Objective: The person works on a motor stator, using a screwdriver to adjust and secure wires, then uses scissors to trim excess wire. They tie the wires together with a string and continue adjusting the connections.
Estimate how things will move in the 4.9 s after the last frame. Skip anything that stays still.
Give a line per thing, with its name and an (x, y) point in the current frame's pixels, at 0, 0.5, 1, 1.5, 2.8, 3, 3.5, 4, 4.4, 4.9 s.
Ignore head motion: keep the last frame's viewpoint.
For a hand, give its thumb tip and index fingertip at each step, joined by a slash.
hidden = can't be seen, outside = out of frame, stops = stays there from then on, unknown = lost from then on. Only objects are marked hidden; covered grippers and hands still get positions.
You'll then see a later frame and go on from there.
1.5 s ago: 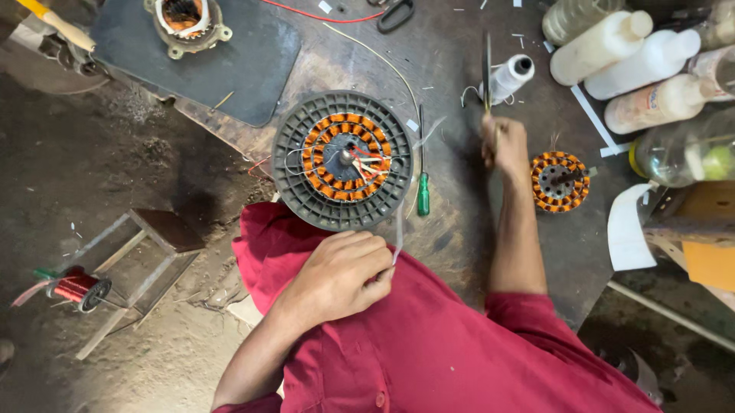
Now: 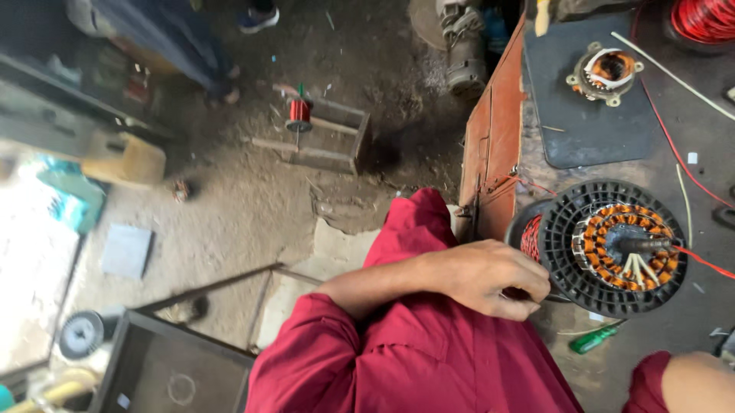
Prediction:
piece of white string: hidden hidden hidden (578, 300) hidden hidden hidden (568, 219) (550, 267) (567, 249)
large copper-wound stator with red leads: (627, 247) (627, 247) (627, 247) (627, 247) (594, 236) (592, 236) (604, 227) (610, 224) (637, 221) (637, 221)
left hand: (529, 314)/(526, 304) (531, 305)/(528, 296) (560, 297)/(554, 287) (568, 294)/(558, 284) (557, 275)/(605, 197) (566, 274)/(580, 210) (582, 241)/(587, 230) (533, 199)/(547, 195) (571, 264)/(583, 238) (583, 255)/(576, 249)
right hand: (640, 316)/(673, 280) (620, 314)/(646, 281) (544, 311)/(558, 279) (556, 300)/(573, 278) (597, 256)/(612, 260) (602, 257)/(615, 260) (609, 253)/(627, 261) (623, 261)/(630, 250) (510, 315)/(512, 296) (593, 261)/(607, 254)

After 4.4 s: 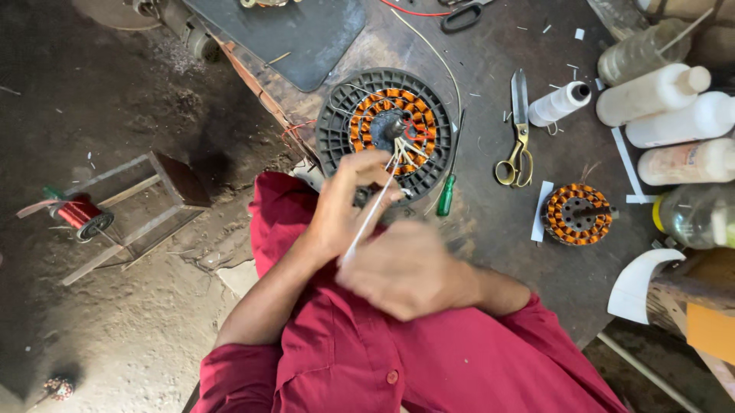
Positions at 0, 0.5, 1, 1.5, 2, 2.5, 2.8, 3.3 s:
piece of white string: (370, 215) (374, 184) (388, 174) (404, 152) (422, 167) (426, 180) (424, 180) (410, 186)
large copper-wound stator with red leads: (392, 131) (392, 131) (392, 131) (392, 131) (393, 138) (401, 142) stops
left hand: (389, 192)/(378, 167) (390, 178)/(383, 177) (391, 169)/(390, 166) (384, 165)/(374, 161) (380, 180)/(369, 171) (394, 204)/(385, 196) (397, 214)/(392, 204) (403, 216)/(397, 205)
right hand: (368, 282)/(355, 270) (397, 181)/(400, 169) (412, 166)/(414, 148) (452, 137)/(457, 138) (513, 151)/(495, 163) (510, 160)/(495, 176) (500, 169)/(483, 179) (437, 193)/(439, 195)

